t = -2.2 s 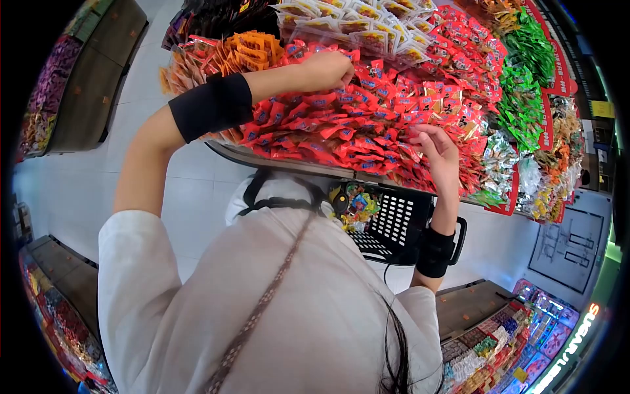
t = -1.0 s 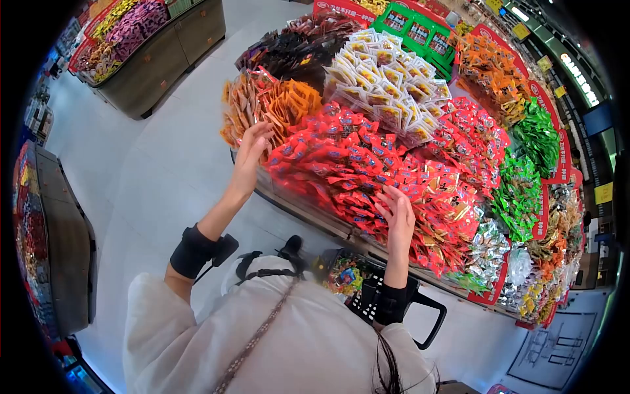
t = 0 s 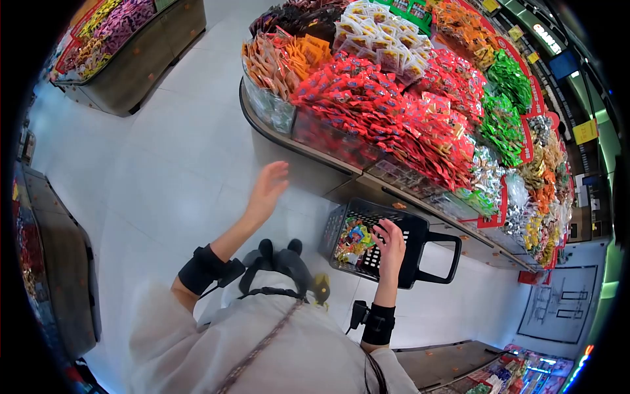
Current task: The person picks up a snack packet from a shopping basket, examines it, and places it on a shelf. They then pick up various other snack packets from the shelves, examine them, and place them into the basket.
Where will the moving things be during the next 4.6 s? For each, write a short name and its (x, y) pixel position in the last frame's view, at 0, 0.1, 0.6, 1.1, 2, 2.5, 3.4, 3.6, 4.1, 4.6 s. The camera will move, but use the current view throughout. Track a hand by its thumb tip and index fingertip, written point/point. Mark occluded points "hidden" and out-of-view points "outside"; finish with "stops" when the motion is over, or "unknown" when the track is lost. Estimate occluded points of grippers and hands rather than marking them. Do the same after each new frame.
left hand: (285, 184)/(283, 163) (293, 190)/(291, 168) (362, 244)/(361, 222) (397, 294)/(396, 279) (381, 253)/(382, 241) (380, 254)/(379, 244) (381, 264)/(378, 256) (378, 265)/(375, 258) (365, 264)/(363, 257) (354, 258)/(352, 251)
right hand: (398, 228)/(386, 222) (403, 237)/(391, 229) (438, 272)/(429, 264) (450, 295)/(441, 288) (422, 277)/(414, 276) (414, 275)/(407, 274) (405, 262)/(400, 262) (399, 264)/(395, 264) (384, 262)/(380, 261) (379, 253)/(375, 253)

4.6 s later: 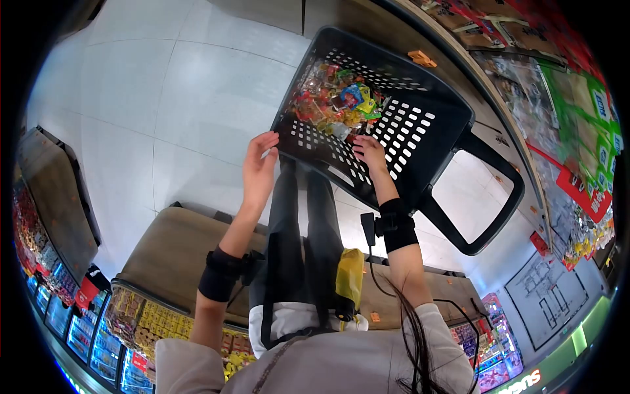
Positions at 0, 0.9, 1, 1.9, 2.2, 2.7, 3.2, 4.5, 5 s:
red-ended clear snack packet: hidden (326, 106) (326, 106) (323, 92) (339, 99) (461, 319) hidden outside hidden
left hand: (272, 150)/(272, 133) (272, 119)/(273, 107) (273, 116)/(274, 105) (272, 120)/(274, 109) (277, 143)/(281, 127) (369, 391)/outside unknown
right hand: (362, 140)/(357, 138) (329, 117)/(330, 115) (327, 115)/(328, 112) (331, 96)/(332, 95) (350, 98)/(353, 97) (486, 307)/(485, 302) unknown

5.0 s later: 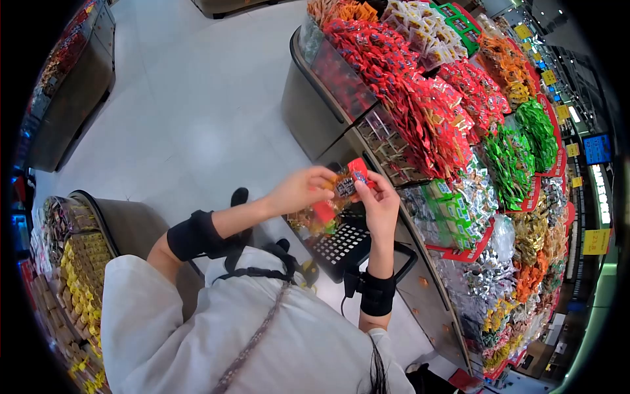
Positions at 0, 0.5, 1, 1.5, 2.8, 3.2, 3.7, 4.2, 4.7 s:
red-ended clear snack packet: (341, 190) (265, 91) (264, 63) (358, 35) (415, 38) (383, 20) (373, 25) (366, 23) (366, 24)
left hand: (332, 195)/(337, 182) (253, 93)/(262, 87) (254, 67)/(263, 62) (308, 11)/(315, 17) (360, 31)/(363, 29) (357, 36)/(362, 35) (356, 37)/(363, 35) (353, 27)/(355, 26) (355, 27)/(355, 28)
right hand: (358, 183)/(361, 171) (289, 83)/(289, 82) (280, 58)/(285, 56) (375, 35)/(379, 35) (423, 40)/(428, 39) (392, 23)/(395, 20) (377, 27)/(380, 24) (371, 26)/(374, 24) (373, 25)/(372, 24)

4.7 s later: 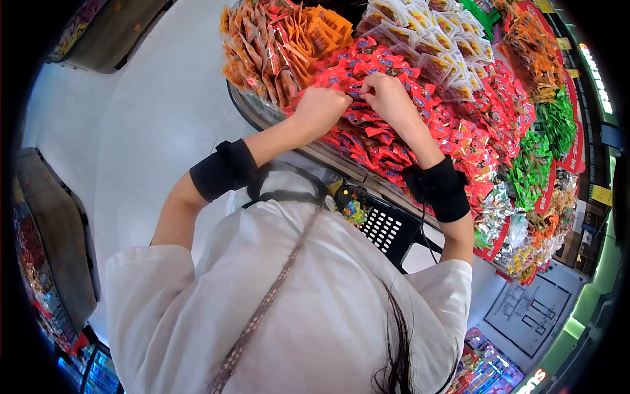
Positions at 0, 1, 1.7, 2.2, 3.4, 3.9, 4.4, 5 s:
left hand: (340, 107)/(339, 107) (343, 107)/(338, 108) (355, 115)/(356, 103) (362, 120)/(363, 108) (361, 162)/(370, 140) (294, 223)/(296, 207) (280, 284)/(280, 275) (342, 313)/(350, 307)
right hand: (370, 93)/(368, 91) (431, 156)/(432, 148) (440, 169)/(439, 159) (441, 172)/(440, 163) (421, 184)/(414, 176) (383, 225)/(372, 217) (355, 283)/(347, 276) (391, 314)/(385, 308)

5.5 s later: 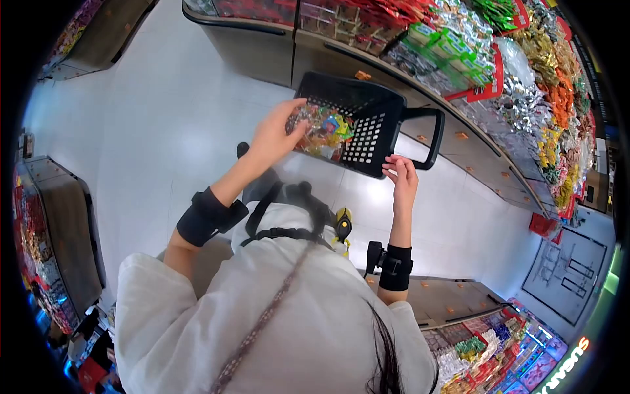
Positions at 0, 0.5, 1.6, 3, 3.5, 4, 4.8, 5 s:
left hand: (302, 123)/(303, 102) (317, 144)/(315, 126) (306, 124)/(307, 114) (306, 116)/(306, 108) (300, 118)/(299, 113) (302, 121)/(302, 116) (305, 120)/(305, 116) (306, 118)/(307, 114)
right hand: (401, 160)/(392, 156) (397, 181)/(390, 180) (362, 156)/(358, 157) (344, 122)/(343, 124) (340, 134)/(341, 136) stops

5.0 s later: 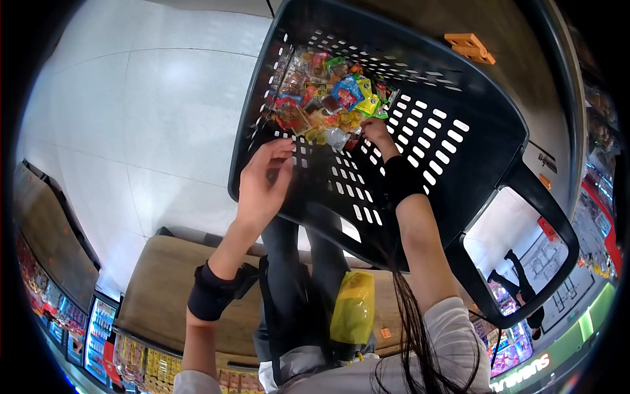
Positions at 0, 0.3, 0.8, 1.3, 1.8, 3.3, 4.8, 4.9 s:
green-edged clear snack packet: (377, 115) (377, 115) (367, 108) (383, 112) (436, 195) hidden hidden hidden
left hand: (286, 159)/(288, 142) (297, 157)/(302, 140) (308, 156)/(311, 139) (335, 222)/(343, 195) outside unknown
right hand: (362, 125)/(361, 125) (369, 114)/(370, 115) (382, 93)/(376, 93) (392, 109)/(391, 104) (475, 211)/(466, 204) unknown

